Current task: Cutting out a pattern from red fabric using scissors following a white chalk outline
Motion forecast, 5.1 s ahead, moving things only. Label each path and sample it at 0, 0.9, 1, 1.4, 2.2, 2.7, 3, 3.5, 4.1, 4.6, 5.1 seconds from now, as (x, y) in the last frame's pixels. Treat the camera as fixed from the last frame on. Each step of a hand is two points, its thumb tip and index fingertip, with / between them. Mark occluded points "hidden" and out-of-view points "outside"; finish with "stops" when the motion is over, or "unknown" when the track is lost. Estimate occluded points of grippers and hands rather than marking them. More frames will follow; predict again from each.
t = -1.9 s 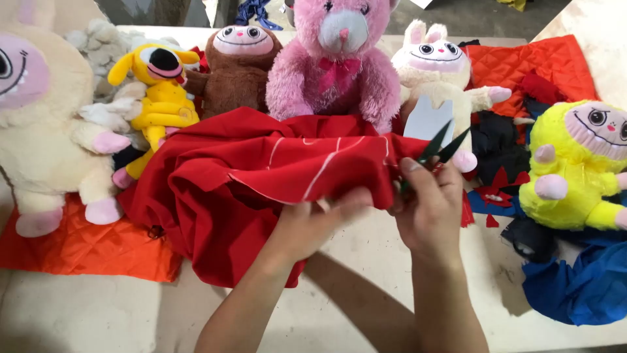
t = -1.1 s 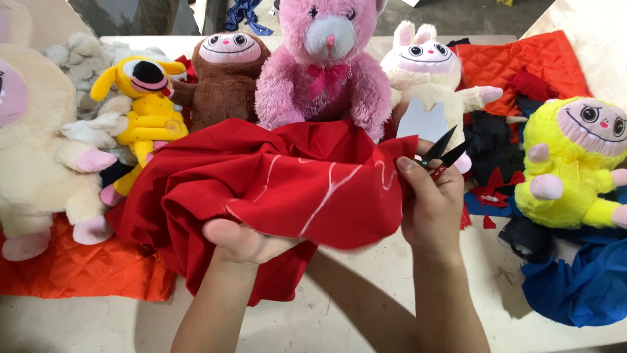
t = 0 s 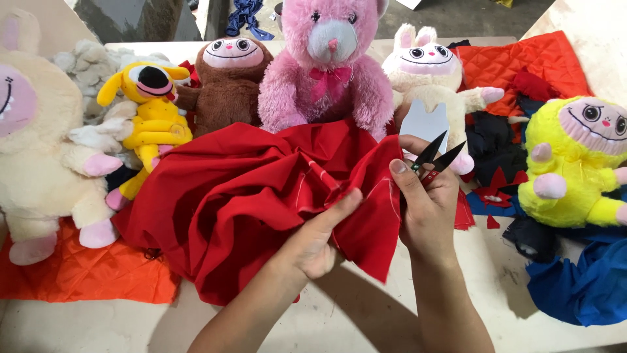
red fabric with chalk outline: (260, 199) (248, 188) (249, 189) (251, 194) (250, 193) (251, 194) (250, 192) (253, 195) stops
small black thread snips: (429, 165) (357, 185) (352, 190) (351, 192) (350, 192) (351, 193) (350, 190) (353, 191) (354, 191) (357, 186) (358, 182)
left hand: (361, 192)/(371, 192) (310, 183)/(286, 150) (310, 182)/(291, 154) (322, 184)/(306, 157) (320, 186)/(303, 157) (320, 186)/(304, 158) (314, 184)/(297, 153) (336, 194)/(318, 162) (327, 189)/(312, 161) (333, 196)/(319, 166) (339, 195)/(323, 166)
right hand: (399, 166)/(397, 144) (368, 172)/(340, 202) (363, 176)/(337, 204) (361, 174)/(341, 207) (356, 174)/(343, 213) (360, 172)/(346, 210) (359, 172)/(343, 209) (361, 171)/(347, 209) (361, 174)/(345, 211) (365, 163)/(342, 213) (372, 172)/(348, 208)

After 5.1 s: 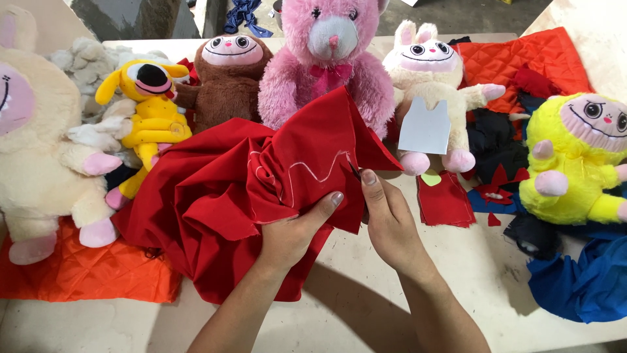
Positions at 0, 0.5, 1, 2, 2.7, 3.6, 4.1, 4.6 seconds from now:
left hand: (341, 193)/(324, 164) (338, 195)/(323, 164) (348, 198)/(333, 167) (353, 204)/(339, 170) (344, 195)/(326, 159) (332, 187)/(314, 152) (315, 180)/(298, 150) (334, 190)/(325, 160)
right hand: (373, 169)/(350, 206) (373, 169)/(344, 200) (374, 172)/(349, 197) (365, 155)/(334, 183) (369, 166)/(342, 192) (375, 172)/(355, 192) (380, 169)/(372, 207) (383, 171)/(367, 214)

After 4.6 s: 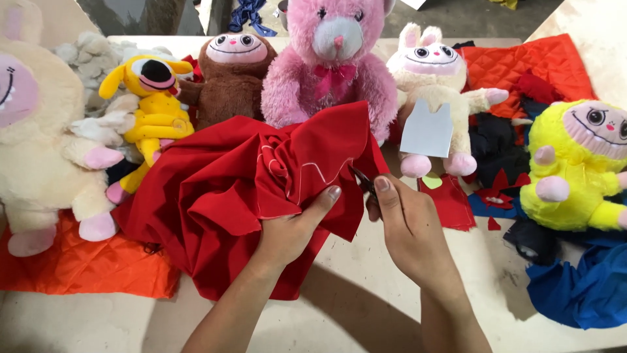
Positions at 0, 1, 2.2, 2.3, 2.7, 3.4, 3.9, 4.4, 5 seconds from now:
small black thread snips: (366, 184) (374, 182) (362, 200) (362, 200) (361, 199) (360, 196) (445, 188) (398, 176) (414, 176)
left hand: (336, 190)/(328, 160) (348, 199)/(341, 165) (330, 214)/(318, 162) (330, 214)/(317, 161) (328, 213)/(314, 159) (321, 213)/(309, 159) (325, 211)/(322, 187) (266, 195)/(287, 150) (242, 140)/(271, 152)
right hand: (386, 172)/(368, 215) (384, 158)/(358, 206) (369, 188)/(360, 226) (370, 189)/(360, 225) (371, 183)/(369, 229) (372, 185)/(371, 225) (424, 195)/(420, 198) (366, 183)/(359, 180) (375, 166)/(388, 167)

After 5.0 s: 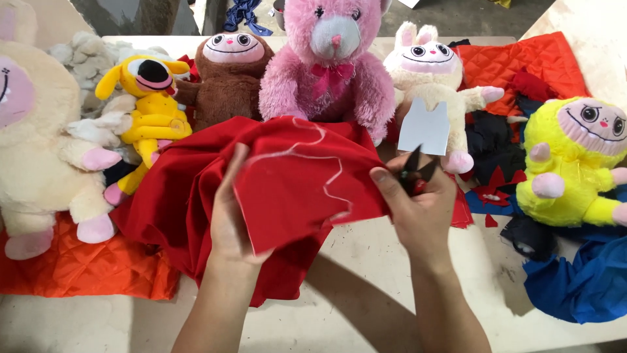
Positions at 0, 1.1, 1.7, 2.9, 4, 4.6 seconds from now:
small black thread snips: (414, 175) (369, 218) (351, 202) (345, 201) (339, 198) (338, 200)
left hand: (244, 141)/(273, 152) (325, 197)/(297, 158) (319, 194)/(289, 157) (319, 195)/(289, 151) (316, 199)/(292, 152) (316, 202)/(291, 154)
right hand: (375, 165)/(388, 166) (355, 222)/(365, 238) (353, 207)/(361, 235) (353, 196)/(351, 228) (349, 194)/(349, 224) (348, 196)/(356, 229)

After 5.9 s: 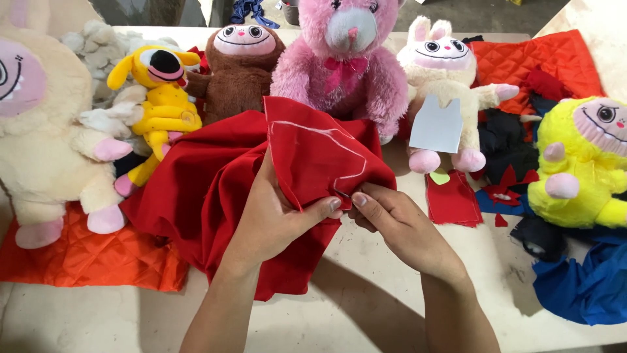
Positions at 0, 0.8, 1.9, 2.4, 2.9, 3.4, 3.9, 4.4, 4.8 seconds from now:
small black thread snips: (349, 197) (358, 194) (419, 179) (429, 168) (424, 177) (397, 225) (396, 223) (392, 217) (374, 197)
left hand: (339, 203)/(309, 143) (337, 186)/(246, 96) (360, 233)/(355, 158) (342, 197)/(373, 181) (351, 191)/(341, 146) (359, 203)/(349, 149) (360, 206)/(347, 147) (363, 205)/(350, 145) (342, 185)/(311, 121)
right hand: (355, 194)/(360, 224) (370, 189)/(375, 224) (383, 182)/(381, 167) (386, 171)/(395, 157) (411, 177)/(405, 175) (377, 225)/(383, 234) (379, 223)/(386, 236) (379, 219)/(387, 238) (386, 187)/(396, 224)

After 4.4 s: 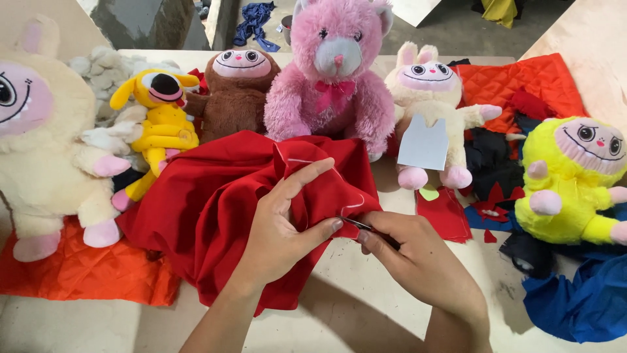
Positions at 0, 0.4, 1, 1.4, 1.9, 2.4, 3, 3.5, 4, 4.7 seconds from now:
small black thread snips: (373, 231) (355, 212) (347, 206) (349, 208) (344, 202) (340, 201) (341, 196) (344, 204) (373, 197) (367, 210)
left hand: (342, 220)/(330, 163) (323, 200)/(293, 140) (333, 209)/(296, 139) (336, 213)/(297, 141) (331, 202)/(273, 136) (335, 204)/(277, 137) (333, 200)/(265, 144) (330, 200)/(260, 147) (342, 212)/(279, 146) (326, 203)/(284, 139)
right hand: (360, 233)/(369, 252) (366, 203)/(376, 238) (351, 204)/(363, 230) (352, 208)/(363, 233) (352, 197)/(362, 229) (350, 199)/(361, 229) (352, 194)/(354, 226) (353, 197)/(357, 229) (341, 220)/(359, 201) (338, 208)/(353, 187)

